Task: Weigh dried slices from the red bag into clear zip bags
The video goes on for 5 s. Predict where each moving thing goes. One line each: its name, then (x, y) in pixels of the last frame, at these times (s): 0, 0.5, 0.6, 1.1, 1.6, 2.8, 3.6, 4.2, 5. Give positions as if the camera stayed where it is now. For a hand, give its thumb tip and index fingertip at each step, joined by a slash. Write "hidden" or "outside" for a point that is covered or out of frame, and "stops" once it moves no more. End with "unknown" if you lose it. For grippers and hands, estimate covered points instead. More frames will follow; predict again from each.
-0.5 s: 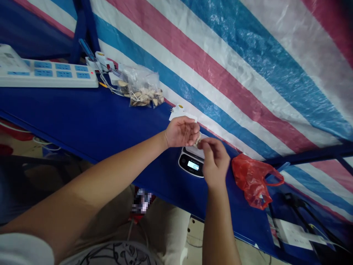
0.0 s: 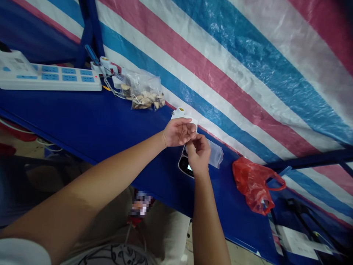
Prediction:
left hand: (191, 120)/(190, 131) (192, 121)/(192, 134) (191, 122)/(192, 134) (191, 122)/(193, 134) (191, 123)/(193, 135) (191, 125)/(192, 138) (193, 125)/(192, 137) (193, 126)/(191, 138) (192, 123)/(197, 134)
right hand: (188, 141)/(190, 138) (192, 139)/(190, 139) (192, 139)/(189, 140) (193, 138)/(190, 142) (195, 138)/(192, 141) (194, 141)/(192, 142) (194, 141)/(192, 141) (197, 137)/(193, 142) (189, 137)/(195, 140)

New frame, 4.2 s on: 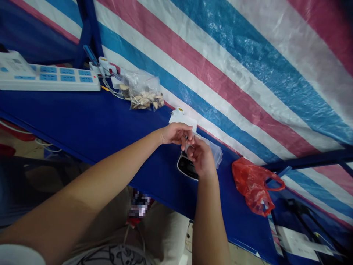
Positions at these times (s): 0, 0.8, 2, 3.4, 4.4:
left hand: (191, 126)/(189, 138) (190, 122)/(195, 134) stops
right hand: (195, 137)/(191, 142) (187, 137)/(193, 140) stops

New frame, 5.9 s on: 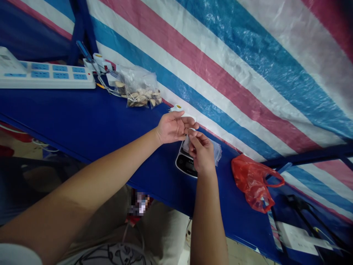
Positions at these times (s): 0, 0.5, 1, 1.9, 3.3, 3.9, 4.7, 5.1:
left hand: (185, 113)/(192, 123) (186, 113)/(192, 124) (189, 117)/(194, 128) (189, 118)/(192, 129) (187, 116)/(190, 128) (189, 119)/(192, 131) (176, 120)/(179, 112) (178, 121)/(178, 113)
right hand: (189, 135)/(191, 135) (191, 135)/(192, 135) (193, 136)/(193, 136) (191, 137)/(192, 137) (194, 138)/(194, 137) (193, 138)/(194, 136) (227, 145)/(228, 141) (233, 146)/(234, 148)

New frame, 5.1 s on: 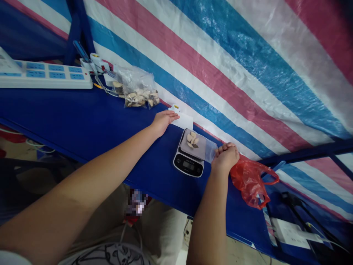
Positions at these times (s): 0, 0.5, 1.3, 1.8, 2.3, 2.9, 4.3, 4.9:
clear zip bag of dried slices: (199, 146) (199, 146) (200, 141) (163, 84) (143, 92) (143, 92) (153, 101) (158, 89)
left hand: (175, 121)/(176, 113) (181, 120)/(179, 115) (175, 124)/(177, 119) (178, 128)/(182, 128) (178, 120)/(179, 121) (174, 121)/(174, 123) (152, 88)/(149, 86) (165, 72)/(159, 69)
right hand: (228, 144)/(229, 147) (242, 156)/(243, 155) (221, 136)/(223, 135) (178, 72)/(174, 50) (160, 82)/(157, 70) (212, 174)/(212, 174) (210, 173)/(208, 173) (210, 174)/(208, 173)

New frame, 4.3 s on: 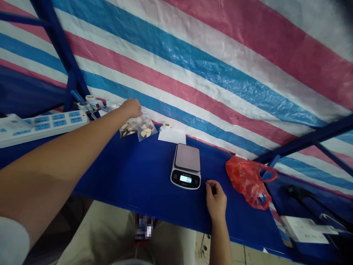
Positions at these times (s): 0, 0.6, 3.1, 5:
clear zip bag of dried slices: (145, 125) (146, 117) (290, 253) (260, 245)
red plastic bag: (248, 180) (248, 180) (250, 192) (230, 199)
left hand: (142, 114)/(139, 114) (149, 105)/(143, 102) (243, 210)/(242, 187) (238, 182)/(234, 185)
right hand: (208, 183)/(207, 182) (208, 183)/(207, 183) outside/(297, 264) (251, 255)/outside

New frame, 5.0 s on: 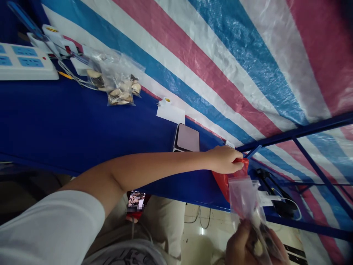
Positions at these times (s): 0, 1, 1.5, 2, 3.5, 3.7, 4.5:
clear zip bag of dried slices: (249, 213) (243, 187) (248, 185) (246, 176) (236, 176) (236, 176) (252, 162)
red plastic bag: (227, 179) (223, 182) (227, 183) (228, 182) (227, 185) (226, 184) (229, 171)
left hand: (243, 166)/(236, 167) (244, 178)/(244, 174) (256, 168)/(255, 166) (239, 162)/(251, 163) (228, 159)/(228, 160) (227, 159)/(227, 160) (237, 153)/(246, 140)
right hand: (242, 221)/(257, 228) (230, 186)/(230, 180) (241, 186)/(240, 180) (242, 181)/(238, 174) (238, 175)/(235, 171) (239, 173)/(236, 171) (260, 167)/(259, 168)

